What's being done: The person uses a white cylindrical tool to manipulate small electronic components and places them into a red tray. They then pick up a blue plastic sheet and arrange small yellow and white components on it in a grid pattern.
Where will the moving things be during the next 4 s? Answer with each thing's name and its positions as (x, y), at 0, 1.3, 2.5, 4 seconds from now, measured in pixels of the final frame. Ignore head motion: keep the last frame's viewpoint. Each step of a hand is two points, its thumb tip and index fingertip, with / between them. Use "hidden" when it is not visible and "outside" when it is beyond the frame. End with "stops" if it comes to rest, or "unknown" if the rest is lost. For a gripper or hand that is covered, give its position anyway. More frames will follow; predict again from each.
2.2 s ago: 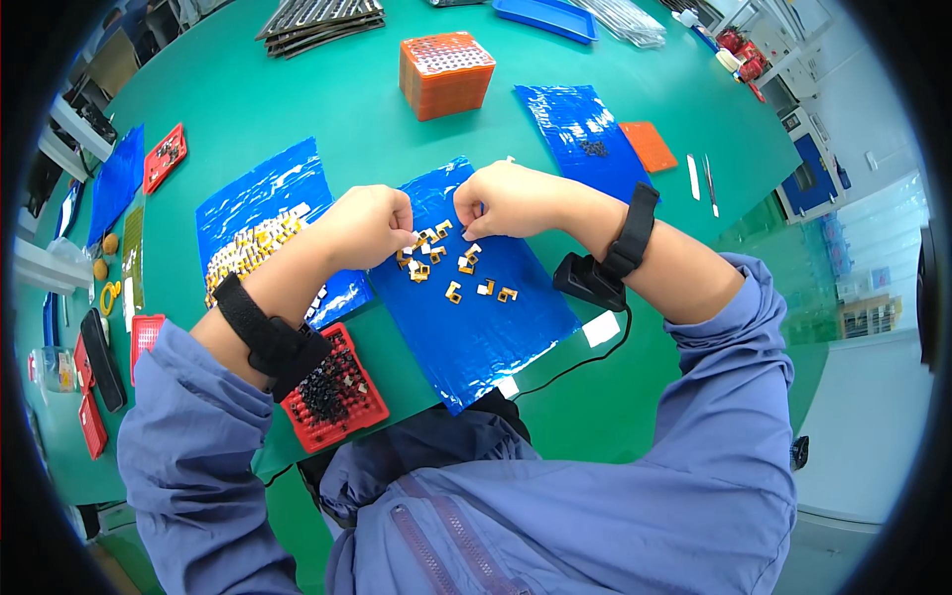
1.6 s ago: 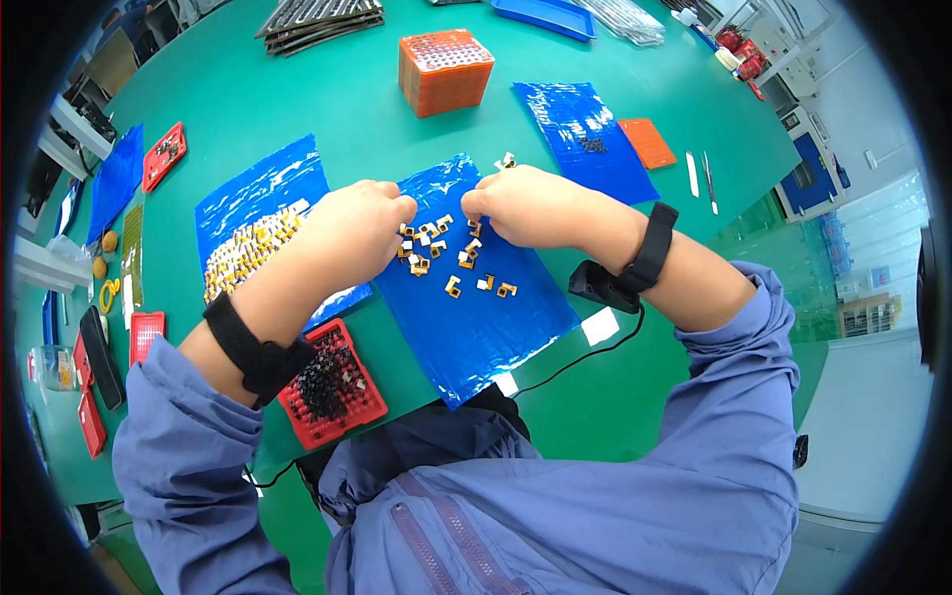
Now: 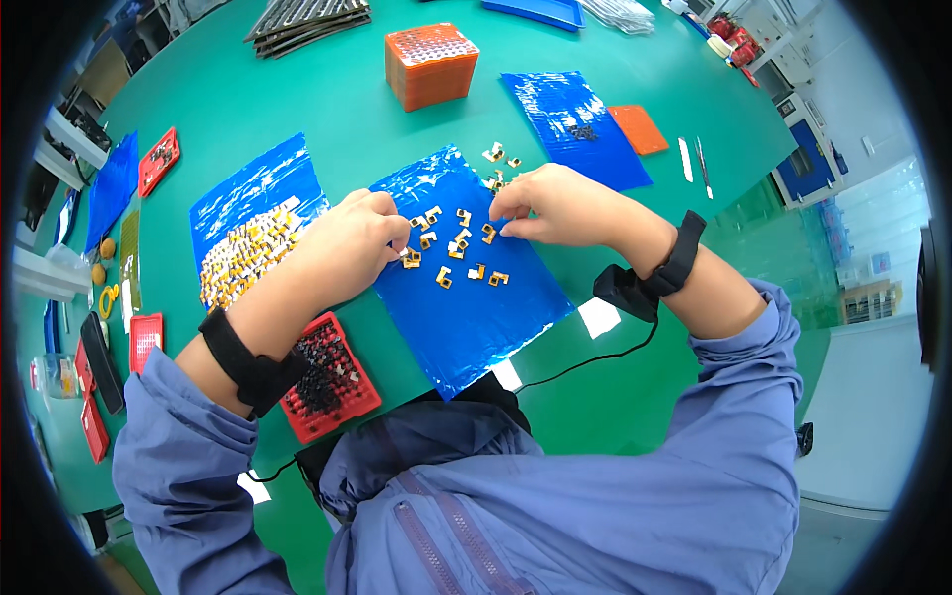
small yellow and white component: hidden hidden (522, 196) (531, 276)
left hand: (391, 256)/(399, 245) (394, 330)/(399, 321) (502, 197)/(511, 187) (500, 188)/(506, 185)
right hand: (511, 233)/(502, 220) (464, 233)/(442, 215) (535, 206)/(527, 200) (528, 204)/(524, 203)

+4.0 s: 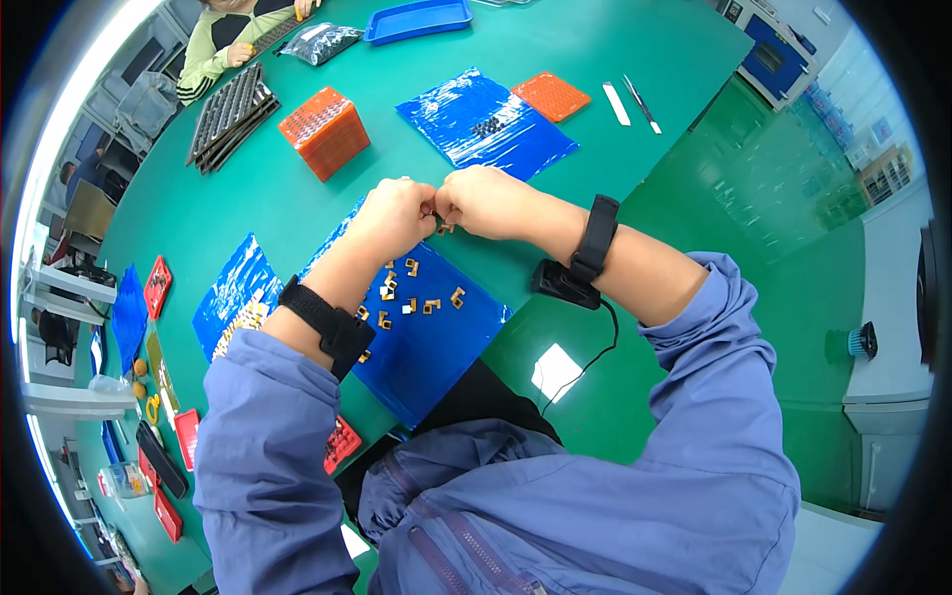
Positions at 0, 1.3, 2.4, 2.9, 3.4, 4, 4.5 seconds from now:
pair of yellow and white components: (440, 225) (422, 349) stops
small yellow and white component: hidden hidden (396, 281) (439, 227) (443, 228) (447, 230) (409, 265)
left hand: (425, 216)/(431, 210) (386, 343)/(394, 327) (388, 353)/(396, 341) (389, 384)/(413, 358) (402, 436)/(431, 405) (402, 447)/(424, 412) (403, 447)/(423, 415)
right hand: (456, 220)/(453, 220) (442, 281)/(435, 278) (424, 283)/(413, 284) (461, 221)/(453, 212) (445, 233)/(444, 224) (445, 224)/(448, 219) (420, 261)/(424, 254)

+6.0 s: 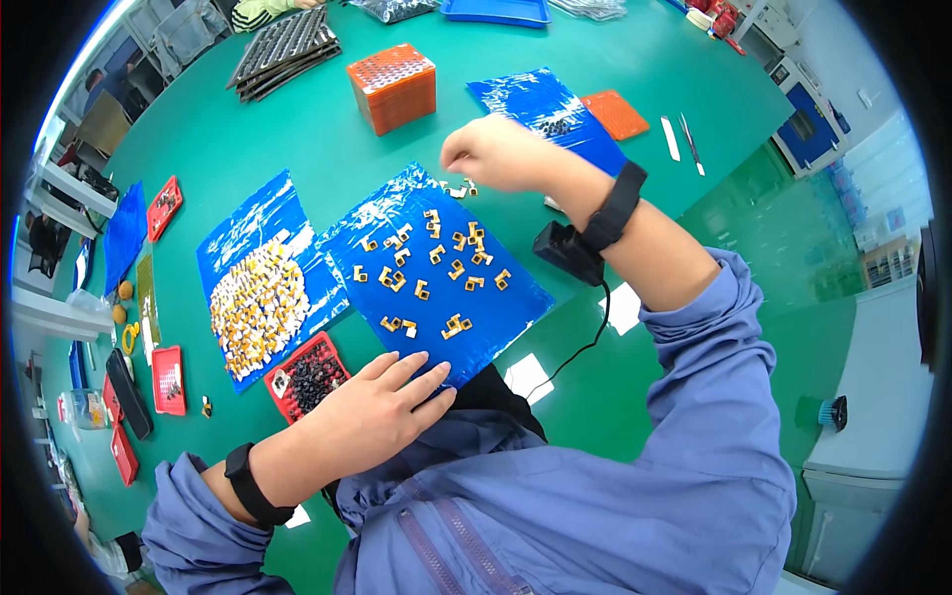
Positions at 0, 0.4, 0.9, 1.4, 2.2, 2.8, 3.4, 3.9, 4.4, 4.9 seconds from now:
small yellow and white component: hidden hidden (458, 192) (444, 196) (412, 207) (401, 200) stops
right hand: (457, 175)/(452, 170) (479, 193)/(477, 185) (491, 187)/(486, 182) (429, 189)/(428, 184) (424, 194)/(425, 194) (455, 193)/(451, 185) (442, 195)/(442, 192) (404, 212)/(399, 207) (446, 175)/(440, 169) (470, 171)/(469, 161)

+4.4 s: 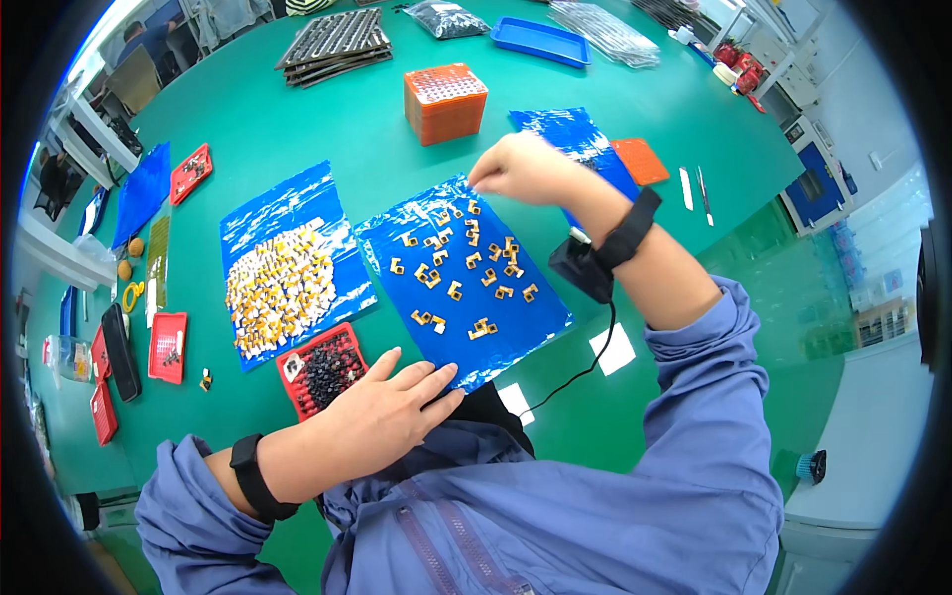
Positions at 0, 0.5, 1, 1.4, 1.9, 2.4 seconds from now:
small yellow and white component: hidden (493, 189) (494, 187) (497, 196) (486, 203) (499, 213)
right hand: (485, 193)/(479, 187) (503, 194)/(503, 185) (499, 191)/(503, 187) (508, 196)/(505, 192) (497, 200)/(495, 195) (514, 195)/(513, 189)

